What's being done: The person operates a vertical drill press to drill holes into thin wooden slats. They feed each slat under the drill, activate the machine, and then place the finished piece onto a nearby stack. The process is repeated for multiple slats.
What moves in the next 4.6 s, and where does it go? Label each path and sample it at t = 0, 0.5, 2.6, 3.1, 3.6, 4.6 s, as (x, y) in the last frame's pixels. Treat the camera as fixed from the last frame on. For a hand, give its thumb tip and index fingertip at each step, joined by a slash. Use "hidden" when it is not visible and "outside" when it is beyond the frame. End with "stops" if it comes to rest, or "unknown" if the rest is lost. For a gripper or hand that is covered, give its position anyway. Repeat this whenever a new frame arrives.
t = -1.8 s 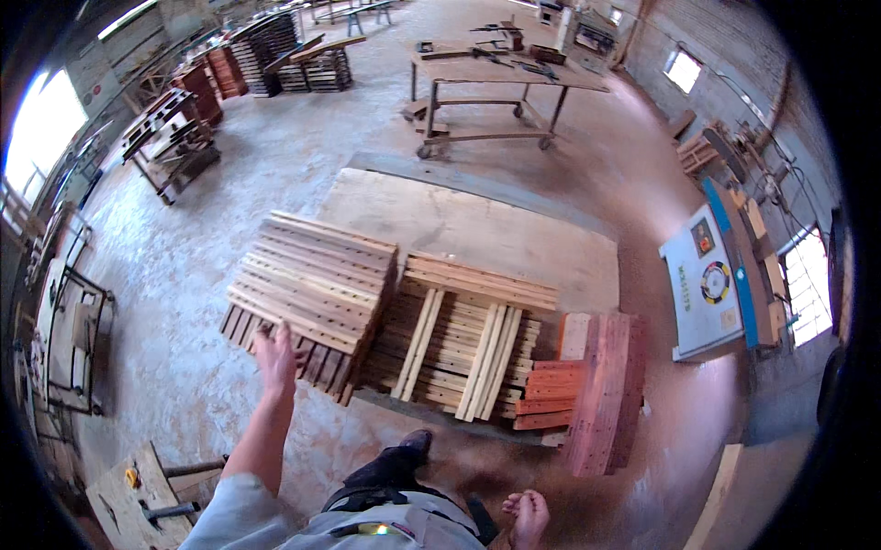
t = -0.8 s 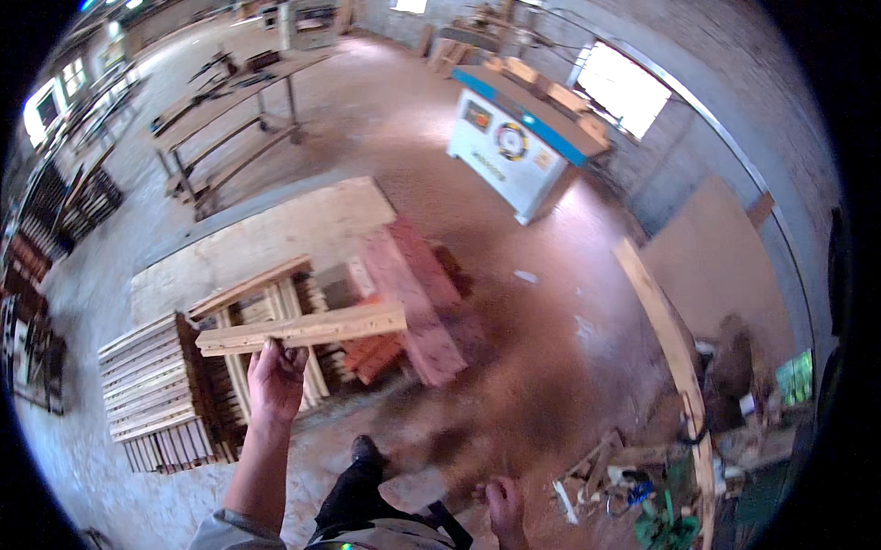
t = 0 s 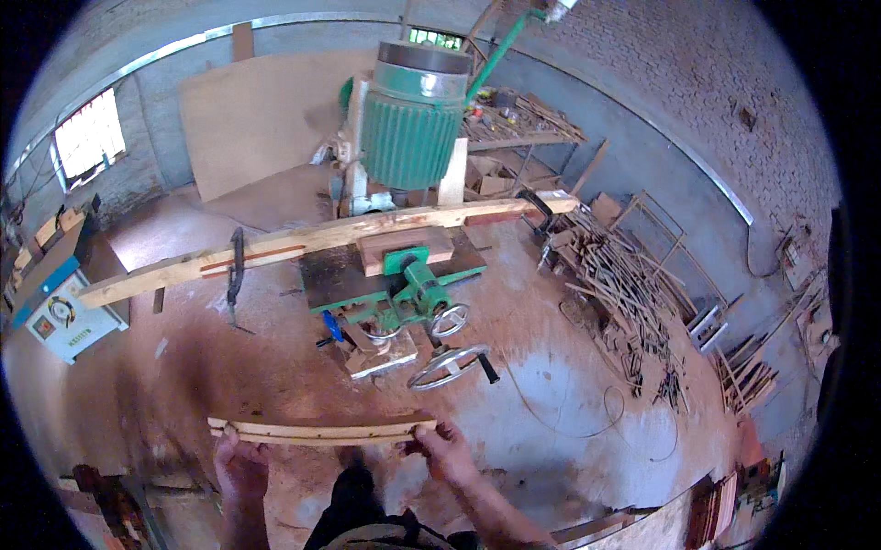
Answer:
pair of thin wooden slats: (322, 432) (317, 257) (368, 238) stops
green drill feed lever with white grip: (507, 44) (507, 44) (507, 44) hidden hidden (533, 181)
black vise clamp lever: hidden (465, 281) (377, 286) (388, 296) stops
left hand: (227, 436)/(234, 422) (245, 271)/(252, 267) (317, 255)/(316, 258) (318, 249)/(317, 254) (314, 254)/(313, 259) (312, 253)/(310, 261)
right hand: (416, 429)/(412, 419) (523, 318)/(519, 313) (362, 282)/(367, 279) unknown

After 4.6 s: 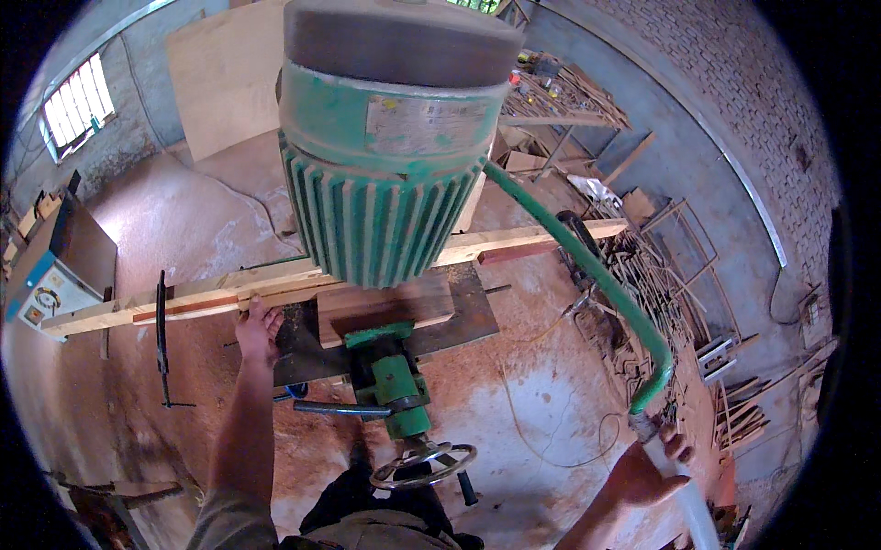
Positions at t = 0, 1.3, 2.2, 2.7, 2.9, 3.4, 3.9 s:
pair of thin wooden slats: (328, 283) (325, 289) (399, 275) (398, 274) (415, 271) stops
green drill feed lever with white grip: (606, 279) outside outside outside outside (630, 0) (676, 152)
black vise clamp lever: (339, 408) (433, 393) (450, 386) (356, 394) (326, 400) (343, 408) (343, 408)
left hand: (257, 296)/(261, 298) (242, 307)/(243, 309) (331, 287)/(326, 281) (303, 304)/(302, 299) (270, 342)/(267, 335) (285, 348)/(283, 342) (281, 351)/(280, 345)
right hand: (688, 484)/(681, 455) (473, 339)/(468, 358) (470, 273)/(461, 271) (338, 391)/(333, 389) (284, 408)/(292, 394) unknown

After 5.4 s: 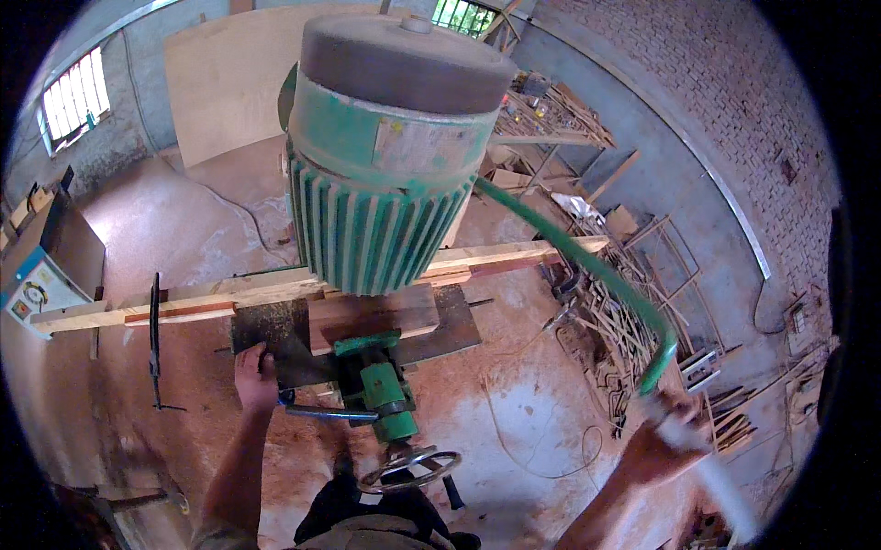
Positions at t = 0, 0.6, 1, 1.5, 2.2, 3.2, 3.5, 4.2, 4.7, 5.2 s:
pair of thin wooden slats: (399, 285) (399, 285) (385, 280) (478, 258) hidden hidden hidden hidden hidden hidden
green drill feed lever with white grip: (606, 275) (580, 32) stops
black vise clamp lever: (328, 412) (328, 411) (431, 387) stops
left hand: (266, 357)/(261, 346) (260, 380)/(288, 357) (469, 404)/(461, 364) (336, 491)/(307, 463) outside unknown
right hand: (705, 457)/(695, 425) (483, 274)/(478, 274) (446, 265)/(434, 268) (545, 237)/(530, 241) outside outside outside outside outside outside

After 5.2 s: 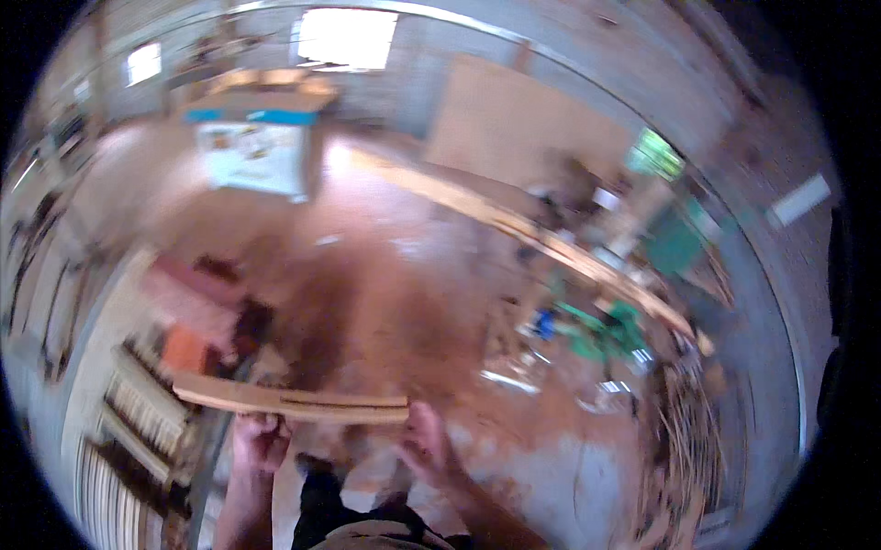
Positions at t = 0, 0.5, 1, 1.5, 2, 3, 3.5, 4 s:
pair of thin wooden slats: (292, 401) (551, 425) (605, 339) (616, 308) (611, 298) (571, 262) (576, 271) (584, 283)
left hand: (265, 421)/(263, 393) (519, 394)/(523, 384) (574, 317)/(577, 301) (582, 278)/(584, 276) (580, 271)/(580, 276) (552, 240)/(552, 241) (562, 247)/(556, 248) (564, 262)/(562, 265)
right hand: (402, 441)/(413, 407) (589, 467)/(596, 455) (636, 387)/(648, 371) (651, 342)/(653, 335) (649, 320)/(643, 320) (663, 371)/(658, 370) (650, 383)/(643, 386) (645, 389)/(638, 392)

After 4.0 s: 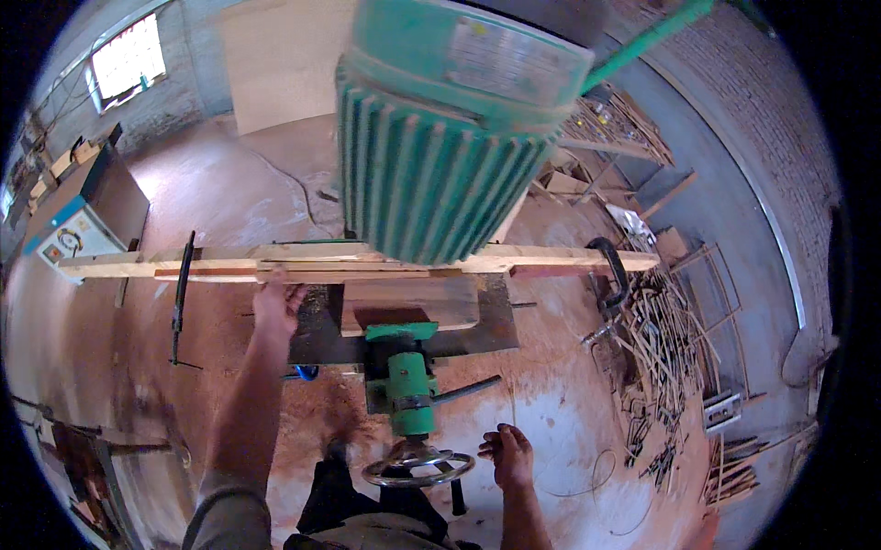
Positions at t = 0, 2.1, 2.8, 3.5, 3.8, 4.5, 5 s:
pair of thin wooden slats: (344, 272) (354, 270) (352, 275) (354, 274) (355, 271) (353, 272) (412, 273)
green drill feed lever with white grip: (658, 33) (725, 143) (676, 269) (603, 328) (663, 289) (594, 70) (594, 70)
black vise clamp lever: (467, 389) (467, 389) (467, 389) (467, 389) (467, 389) (341, 380) (463, 393)
left hand: (278, 268)/(283, 270) (285, 273)/(288, 274) (281, 270)/(288, 277) (283, 271)/(285, 274) (278, 271)/(284, 276) (264, 276)/(267, 278) (324, 272)/(323, 275)

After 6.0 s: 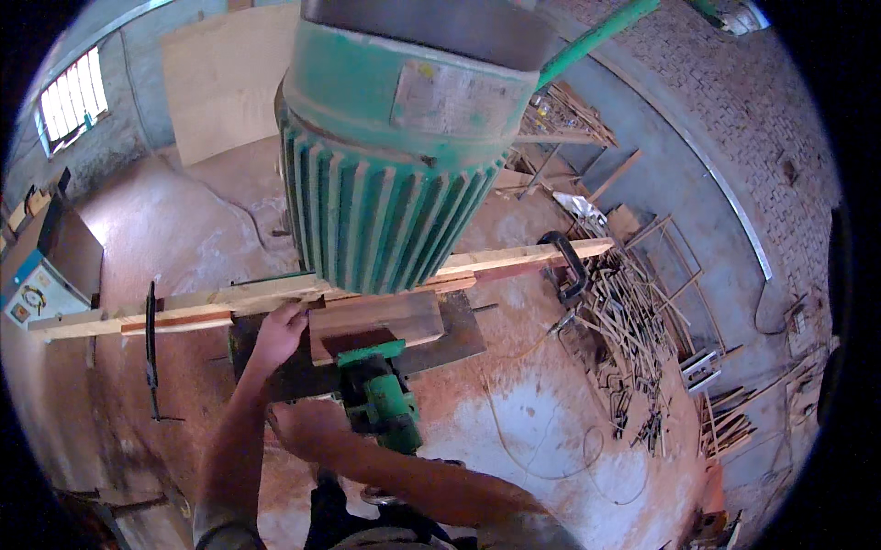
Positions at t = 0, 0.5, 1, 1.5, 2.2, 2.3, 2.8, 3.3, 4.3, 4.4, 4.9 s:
pair of thin wooden slats: (391, 291) (404, 292) (404, 292) (404, 292) (404, 292) (404, 292) (404, 292) (403, 284) outside outside outside
green drill feed lever with white grip: (608, 27) (608, 27) (666, 134) (644, 246) (574, 317) (567, 316) (592, 77) (592, 77) (592, 77) hidden hidden
black vise clamp lever: (324, 423) (334, 428) (334, 428) (334, 428) (334, 428) (334, 428) (330, 428) (454, 397) (422, 503) hidden hidden
left hand: (303, 317)/(303, 309) (293, 372)/(291, 361) (284, 375)/(283, 365) (289, 372)/(287, 361) (290, 373)/(288, 362) (290, 373)/(288, 361) (258, 405)/(272, 393) (471, 422)/(470, 384) outside/(263, 544) outside outside

